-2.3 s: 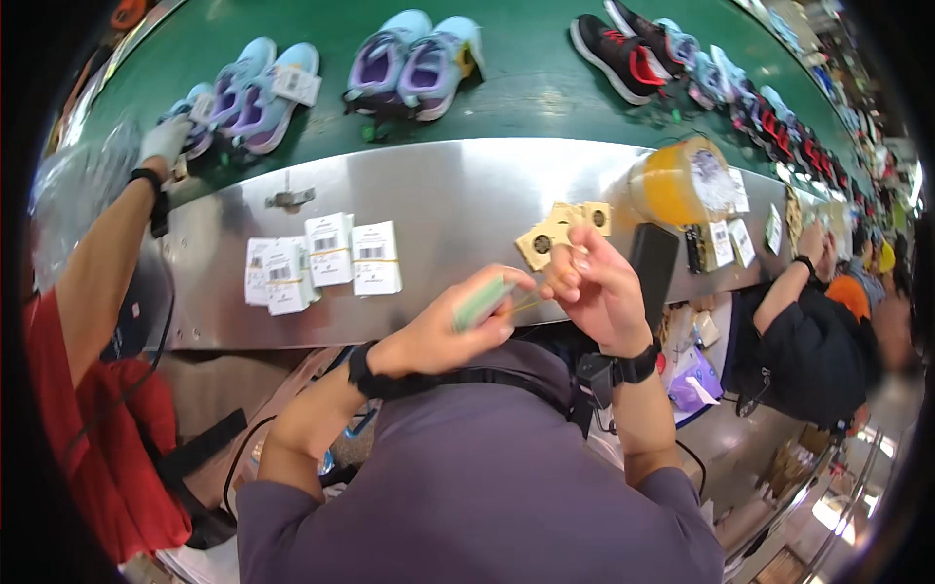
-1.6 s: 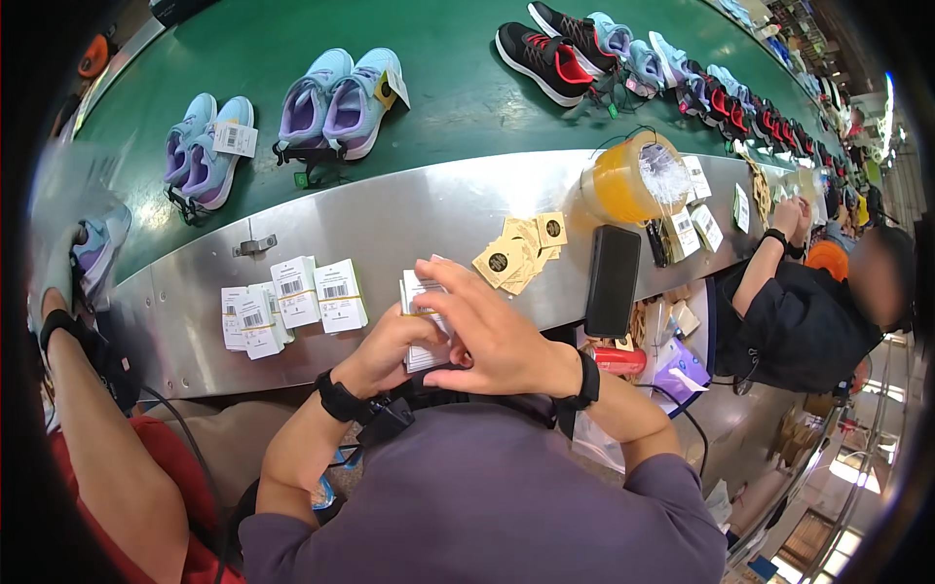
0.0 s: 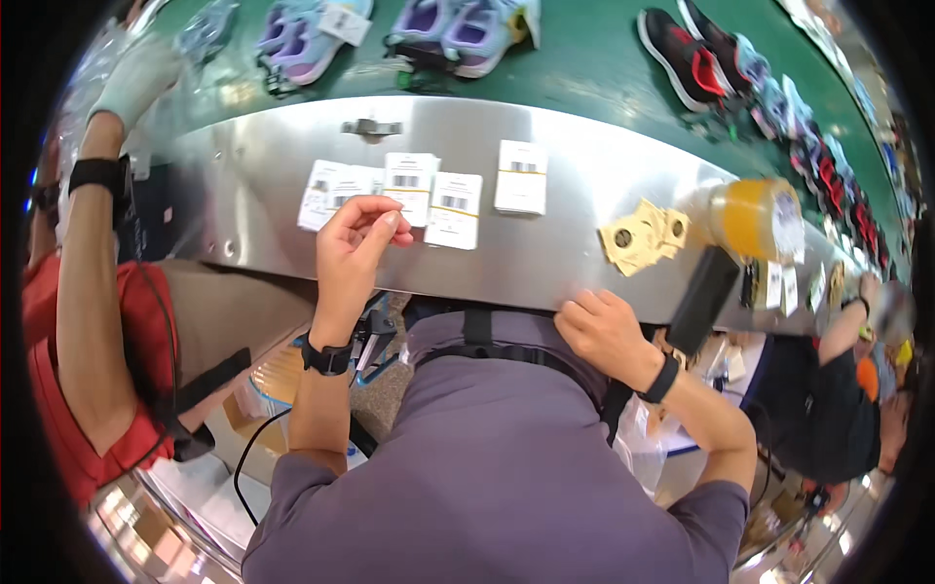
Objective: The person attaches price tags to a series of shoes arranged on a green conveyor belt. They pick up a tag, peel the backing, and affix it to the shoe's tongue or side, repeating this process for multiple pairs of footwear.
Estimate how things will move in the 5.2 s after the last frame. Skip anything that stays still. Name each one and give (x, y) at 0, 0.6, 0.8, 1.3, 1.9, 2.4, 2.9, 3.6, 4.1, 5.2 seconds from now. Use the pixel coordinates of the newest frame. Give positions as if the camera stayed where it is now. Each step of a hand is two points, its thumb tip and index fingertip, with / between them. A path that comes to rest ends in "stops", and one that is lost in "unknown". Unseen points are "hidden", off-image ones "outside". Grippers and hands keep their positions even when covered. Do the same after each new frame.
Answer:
white barcode price tag: hidden (347, 206) (343, 190) (346, 181) (533, 234) (570, 230) (635, 269) (670, 239) (783, 90) (724, 114)
brown kraft hang tag: hidden hidden hidden hidden hidden (657, 230) (655, 230) (684, 218) (802, 127) hidden
left hand: (389, 212)/(395, 206) (343, 251)/(314, 185) (343, 232)/(323, 167) (347, 212)/(334, 153) (502, 213)/(513, 194) (555, 206)/(559, 195) (627, 233)/(634, 230) (659, 226)/(659, 206) (776, 157)/(795, 155) (699, 64)/(699, 65)
right hand: (568, 328)/(573, 327) (388, 224)/(390, 211) (357, 230)/(360, 216) (348, 233)/(359, 233) (541, 286)/(536, 256) (674, 227)/(672, 221) (672, 283)/(664, 285) (680, 230)/(705, 213) (802, 157)/(797, 147) (728, 85)/(716, 76)

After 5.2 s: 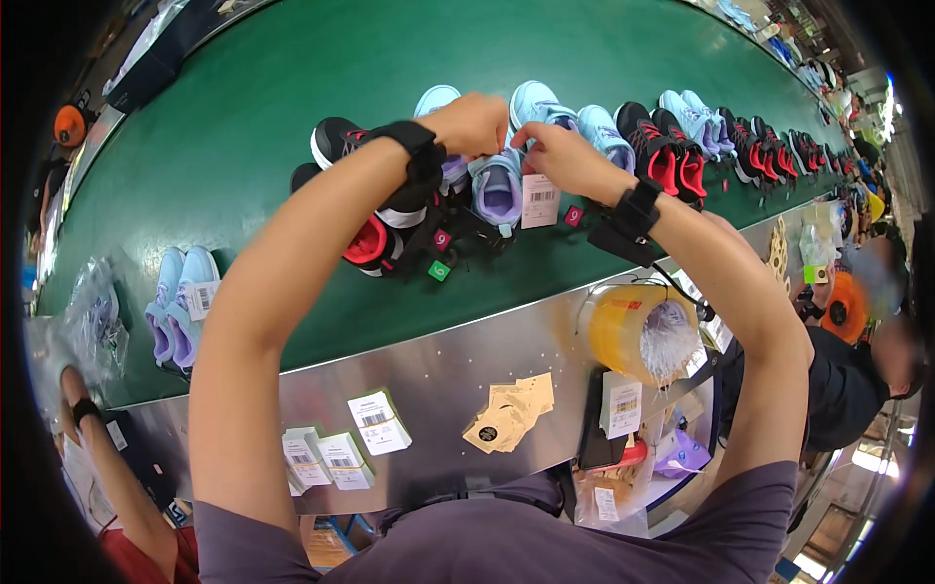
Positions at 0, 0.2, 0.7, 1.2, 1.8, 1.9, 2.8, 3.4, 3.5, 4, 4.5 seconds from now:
thick stack of white barcode tags: (622, 406) (622, 406) (622, 406) (622, 406) (622, 406) (622, 406) (622, 406) (622, 406) (622, 406) (531, 430) (497, 457)
white barcode price tag: (541, 200) (537, 203) (527, 203) (515, 197) (477, 170) (474, 171) (457, 191) (411, 188) stops
left hand: (486, 151)/(489, 149) (488, 161)/(494, 159) (476, 163)/(481, 163) (475, 157)/(475, 160) (446, 129)/(454, 132) (446, 133)/(452, 131) (441, 150)/(439, 126) (378, 273)/(391, 207) (439, 382)/(455, 325) (547, 466)/(551, 429) (510, 495)/(518, 448)
right hand: (533, 154)/(516, 148) (525, 155)/(520, 147) (511, 159)/(508, 154) (496, 162)/(490, 159) (483, 108)/(469, 117) (477, 121)/(469, 122) (445, 134)/(449, 123) (644, 472)/(665, 438) (628, 440)/(660, 424) (546, 464)/(551, 445) (520, 468)/(526, 472)

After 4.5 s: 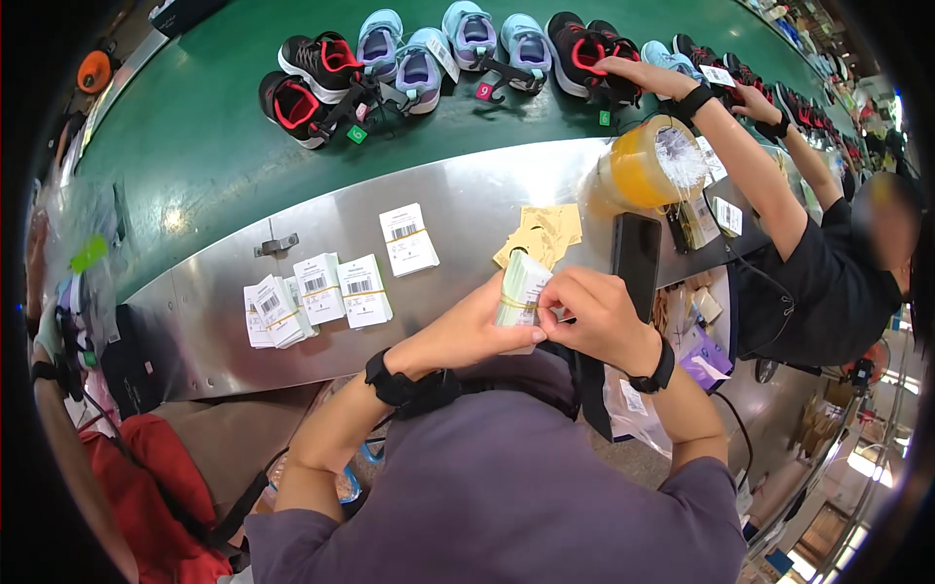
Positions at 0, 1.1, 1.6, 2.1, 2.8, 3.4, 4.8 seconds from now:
thick stack of white barcode tags: (522, 292) (451, 248) (459, 225) (473, 216) stops
white barcode price tag: (443, 57) (443, 57) (443, 57) (402, 73) (380, 86) (380, 86) hidden
brown kraft hang tag: hidden hidden hidden hidden hidden (538, 253) (596, 228)
pair of light blue sneakers: (400, 60) (400, 60) (400, 60) (362, 59) (333, 117) (333, 117) hidden
pair of black and red sneakers: (311, 89) (311, 89) (288, 86) (283, 104) (473, 3) hidden hidden
left hand: (539, 335)/(544, 285) (478, 284)/(477, 234) (327, 85)/(308, 79) (302, 135)/(293, 99) (492, 17)/outside (428, 165)/(422, 171) (569, 231)/(567, 225)
right hand: (548, 306)/(556, 302) (466, 281)/(434, 195) (465, 236)/(451, 185) (343, 102)/(342, 83) (402, 179)/(403, 176) (531, 266)/(544, 242) (618, 236)/(610, 230)

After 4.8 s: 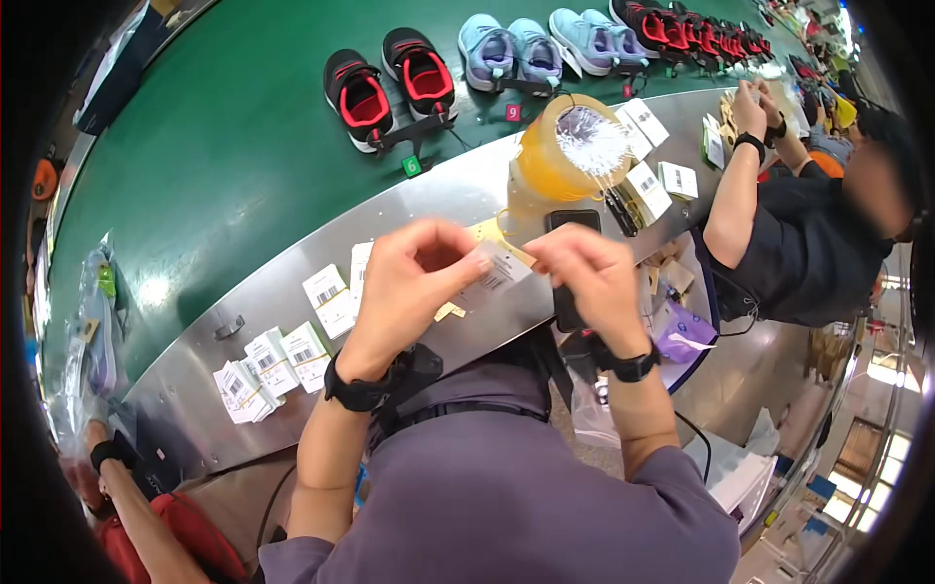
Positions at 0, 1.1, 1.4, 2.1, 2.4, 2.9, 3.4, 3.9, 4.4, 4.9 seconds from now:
white barcode price tag: (500, 267) (534, 214) (492, 223) (512, 225) (442, 204) (483, 118) (390, 87) (362, 84) (331, 82) (332, 95)
brown kraft hang tag: (513, 251) (541, 190) (516, 187) (526, 211) (484, 207) hidden hidden hidden hidden hidden
left hand: (480, 265)/(476, 258) (530, 200)/(526, 188) (487, 208)/(480, 197) (503, 238)/(499, 223) (489, 269)/(489, 252) (380, 76)/(365, 82) (355, 88)/(361, 89) (342, 78)/(339, 76) (314, 68)/(324, 67) (312, 82)/(311, 64)
right hand: (542, 253)/(533, 246) (648, 194)/(638, 162) (524, 209)/(525, 173) (525, 222)/(522, 195) (513, 225)/(502, 218) (445, 56)/(442, 55) (386, 65)/(378, 65) (356, 67)/(363, 53) (344, 50)/(343, 46) (320, 69)/(324, 62)

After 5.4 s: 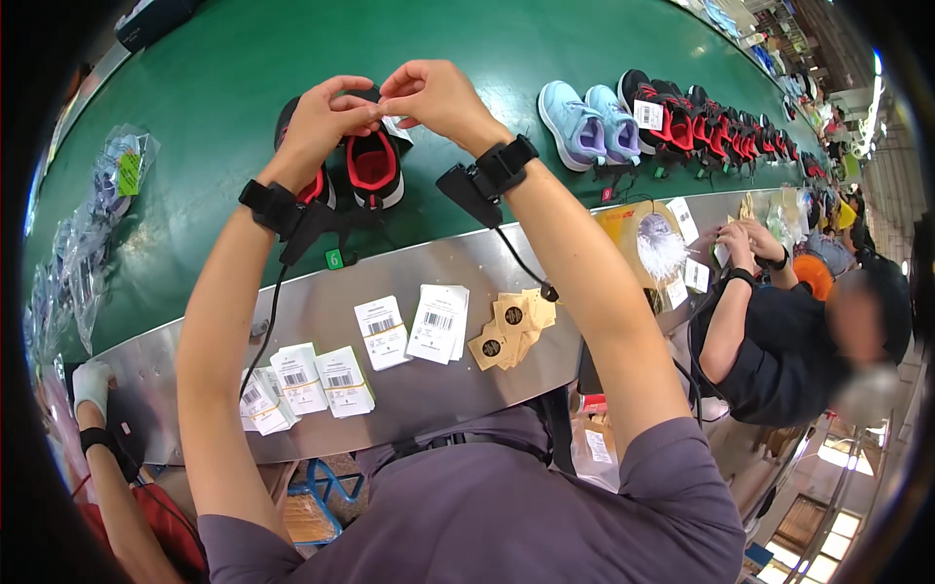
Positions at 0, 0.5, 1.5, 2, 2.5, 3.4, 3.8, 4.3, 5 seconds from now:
rubber-banded stack of barcode tags: (383, 333) (383, 333) (383, 333) (383, 333) (411, 334) hidden hidden hidden hidden
thick stack of white barcode tags: (438, 323) (438, 323) (452, 314) (457, 323) (448, 321) (452, 331) (451, 319) (494, 329) (494, 329)
white barcode price tag: (396, 128) (292, 165) stops
white barcode price tag: hidden hidden hidden hidden hidden hidden hidden (447, 357) (509, 363)
brown kraft hang tag: hidden (515, 313) (524, 311) hidden hidden hidden hidden (531, 323) (559, 303)
left hand: (372, 108)/(370, 85) (435, 288)/(404, 293) (444, 285)/(428, 285) (439, 273)/(433, 285) (415, 294)/(384, 270) (249, 353)/(227, 343) (265, 332)/(251, 320) (437, 357)/(440, 342) (495, 342)/(500, 330)
right hand: (384, 102)/(391, 89) (526, 313)/(534, 293) (538, 308)/(538, 300) (448, 339)/(463, 279) (455, 336)/(457, 286) (458, 338)/(457, 285) (456, 330)/(462, 279) (465, 397)/(477, 340) (567, 314)/(568, 306)

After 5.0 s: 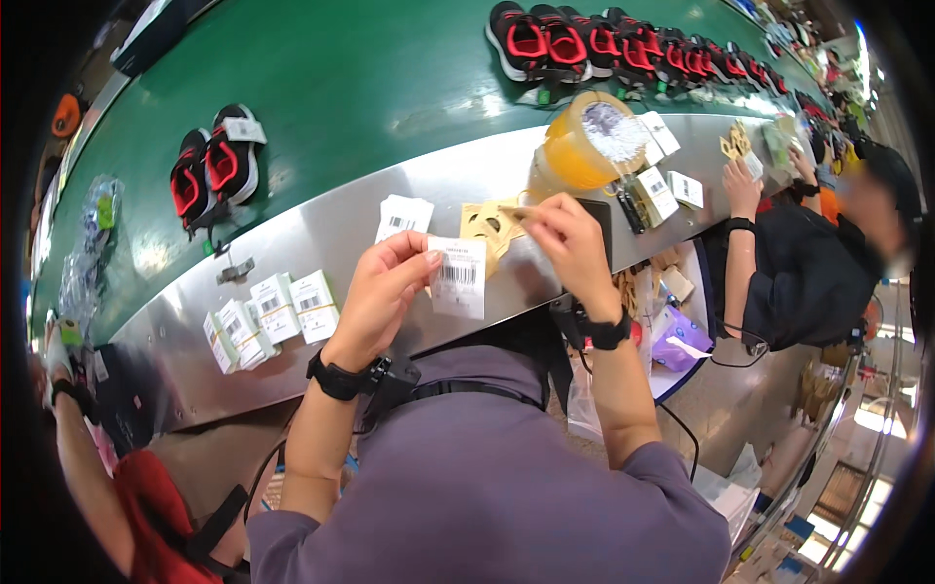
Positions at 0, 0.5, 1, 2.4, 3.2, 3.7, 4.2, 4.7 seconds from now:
white barcode price tag: (457, 277) (481, 295) (481, 239) (287, 335) (559, 138) (599, 134) (567, 115) (538, 69)
brown kraft hang tag: (516, 213) (495, 256) (503, 225) (265, 322) hidden hidden hidden hidden
left hand: (436, 253)/(444, 243) (475, 261)/(475, 247) (464, 237)/(467, 213) (251, 335)/(237, 309) (551, 153)/(559, 147) (603, 117)/(602, 112) (571, 94)/(567, 93) (546, 111)/(565, 101)
right hand: (529, 227)/(529, 218) (566, 237)/(565, 226) (628, 159)/(627, 153) (608, 270)/(614, 259) (612, 119)/(615, 108) (686, 131)/(676, 113) (596, 108)/(600, 77) (575, 100)/(566, 94)

